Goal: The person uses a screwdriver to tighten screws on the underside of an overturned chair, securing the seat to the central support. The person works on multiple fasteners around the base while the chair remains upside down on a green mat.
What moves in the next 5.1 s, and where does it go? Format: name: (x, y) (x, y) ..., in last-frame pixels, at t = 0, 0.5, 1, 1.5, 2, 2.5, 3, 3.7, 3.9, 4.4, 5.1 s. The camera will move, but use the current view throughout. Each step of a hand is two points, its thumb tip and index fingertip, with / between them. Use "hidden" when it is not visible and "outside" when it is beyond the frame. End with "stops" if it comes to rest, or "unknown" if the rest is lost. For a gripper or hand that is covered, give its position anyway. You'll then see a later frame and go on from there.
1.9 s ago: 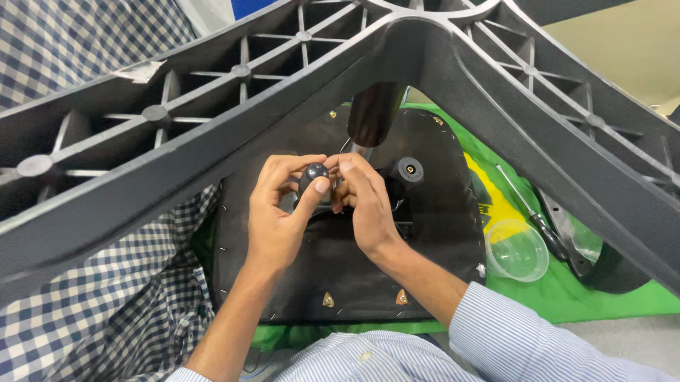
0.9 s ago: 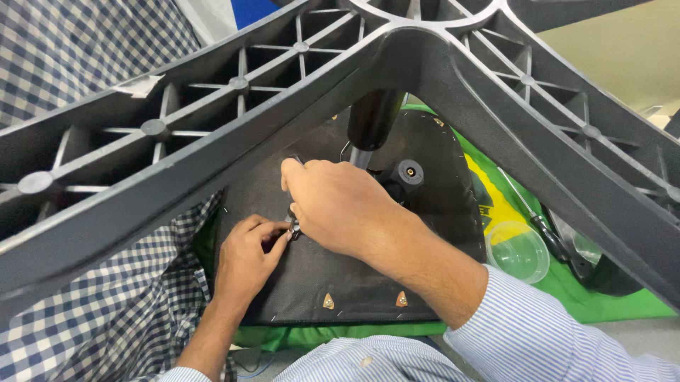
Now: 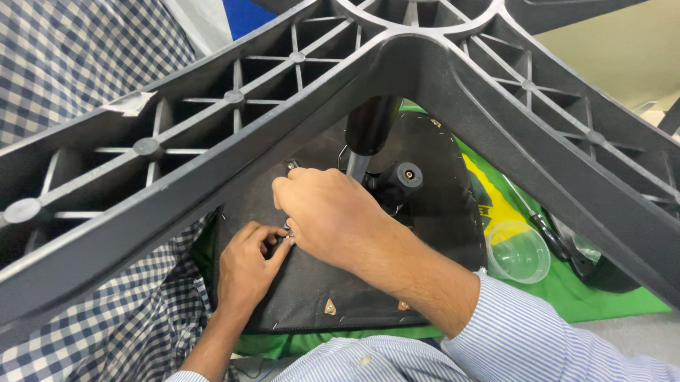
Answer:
right hand: (292, 217)/(287, 204) (306, 210)/(292, 179) (289, 203)/(296, 177) (291, 206)/(278, 170) (279, 203)/(284, 173) (278, 199)/(280, 173) (295, 195)/(284, 172) (297, 189)/(286, 166) (288, 192)/(286, 170) (287, 187)/(286, 162) (274, 200)/(271, 183)

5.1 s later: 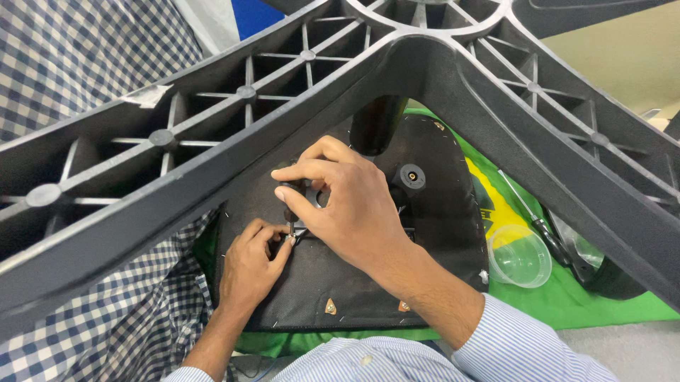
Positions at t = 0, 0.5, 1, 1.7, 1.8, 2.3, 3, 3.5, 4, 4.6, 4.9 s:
black-handled screwdriver: (292, 194) (294, 196) (297, 193) (298, 194) (299, 192) (294, 197) (298, 198) (304, 197) (303, 205) stops
left hand: (293, 242)/(286, 233) (293, 241)/(289, 231) (294, 242)/(288, 232) (292, 238)/(290, 230) (294, 239)/(290, 230) (291, 208)/(289, 161) (304, 203)/(292, 180) (309, 205)/(291, 188) (297, 235)/(294, 228) (293, 242)/(291, 225) (291, 243)/(291, 224)
right hand: (281, 195)/(279, 177) (288, 195)/(280, 174) (298, 186)/(287, 167) (287, 189)/(289, 174) (292, 190)/(290, 169) (293, 188)/(286, 169) (290, 204)/(284, 178) (289, 208)/(302, 189) (302, 210)/(303, 209) (294, 216)/(287, 197) (291, 205)/(298, 195)

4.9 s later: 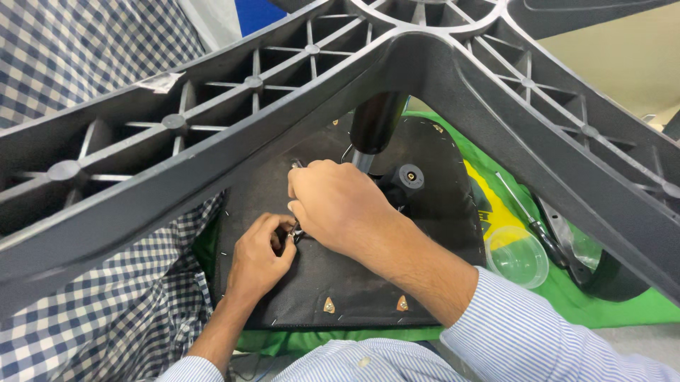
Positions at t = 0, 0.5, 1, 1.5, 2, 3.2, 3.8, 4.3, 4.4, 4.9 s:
black-handled screwdriver: (304, 199) (303, 198) (301, 199) (303, 195) (304, 193) (297, 200) (291, 190) (285, 182) (283, 184) (289, 182)
left hand: (291, 241)/(292, 222) (294, 236)/(294, 224) (289, 241)/(294, 223) (293, 240)/(293, 223) (294, 238)/(294, 223) (294, 236)/(290, 220) (293, 239)/(289, 220) (248, 189)/(256, 175) (265, 185)/(278, 166) (306, 175)/(302, 162)
right hand: (293, 202)/(299, 192) (318, 205)/(297, 190) (297, 197)/(305, 180) (311, 207)/(298, 189) (297, 197)/(314, 176) (303, 204)/(296, 191) (292, 207)/(282, 179) (274, 203)/(284, 189) (277, 204)/(285, 191) (295, 225)/(294, 209)

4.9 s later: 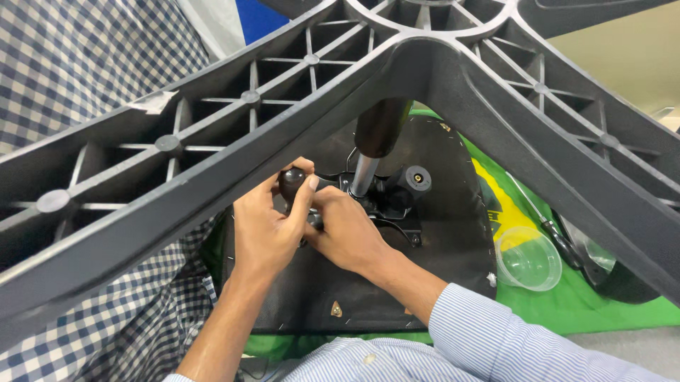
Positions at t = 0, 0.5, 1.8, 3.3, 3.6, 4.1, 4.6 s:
black-handled screwdriver: (293, 187) (303, 188) (314, 188) hidden hidden hidden hidden
left hand: (311, 180)/(306, 166) (300, 181)/(321, 178) (307, 181)/(326, 186) (314, 200)/(311, 172) (315, 226)/(303, 217) (299, 238)/(295, 227) (298, 239)/(296, 223)
right hand: (301, 228)/(300, 213) (307, 250)/(303, 234) (306, 252)/(302, 231) (287, 192)/(304, 178) (289, 198)/(298, 183) (290, 211)/(299, 199) (299, 224)/(290, 216)

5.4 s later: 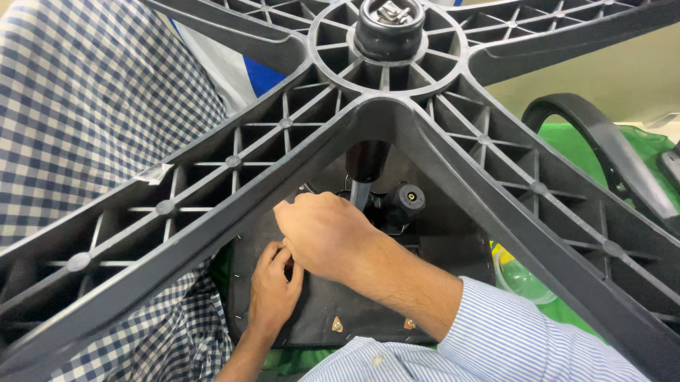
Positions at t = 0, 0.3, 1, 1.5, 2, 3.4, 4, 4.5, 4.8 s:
black-handled screwdriver: hidden hidden hidden (297, 243) (303, 231) (288, 227) (298, 230) (302, 224) (303, 228)
left hand: (300, 260)/(297, 250) (298, 261)/(295, 255) (300, 261)/(295, 256) (298, 263)/(294, 255) (280, 239)/(284, 215) (297, 227)/(298, 204) (308, 233)/(285, 212) (306, 234)/(296, 208) (313, 234)/(292, 209)
right hand: (290, 238)/(298, 226) (302, 241)/(292, 227) (293, 239)/(287, 222) (303, 252)/(291, 233) (307, 246)/(304, 214) (291, 234)/(288, 212) (291, 240)/(284, 223) (304, 226)/(289, 205) (303, 229)/(290, 209)

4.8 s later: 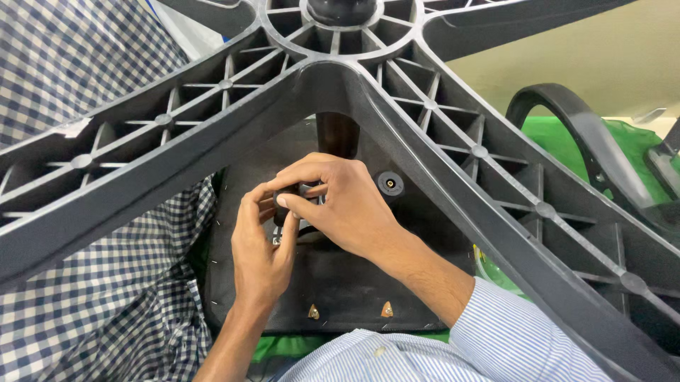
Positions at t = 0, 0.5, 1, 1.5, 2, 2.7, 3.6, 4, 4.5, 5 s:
black-handled screwdriver: (285, 203) (286, 206) (288, 202) (303, 210) (301, 215) (299, 209) (296, 209) (296, 210) hidden hidden
left hand: (296, 210)/(276, 184) (281, 248)/(281, 239) (283, 247)/(280, 240) stops
right hand: (281, 201)/(271, 182) (292, 216)/(268, 197) (288, 210)/(272, 188) (290, 211)/(289, 190) (289, 225)/(290, 204) (290, 216)/(292, 201) (284, 215)/(285, 198) (284, 214)/(287, 198) (286, 222)/(276, 204) (279, 223)/(277, 212)

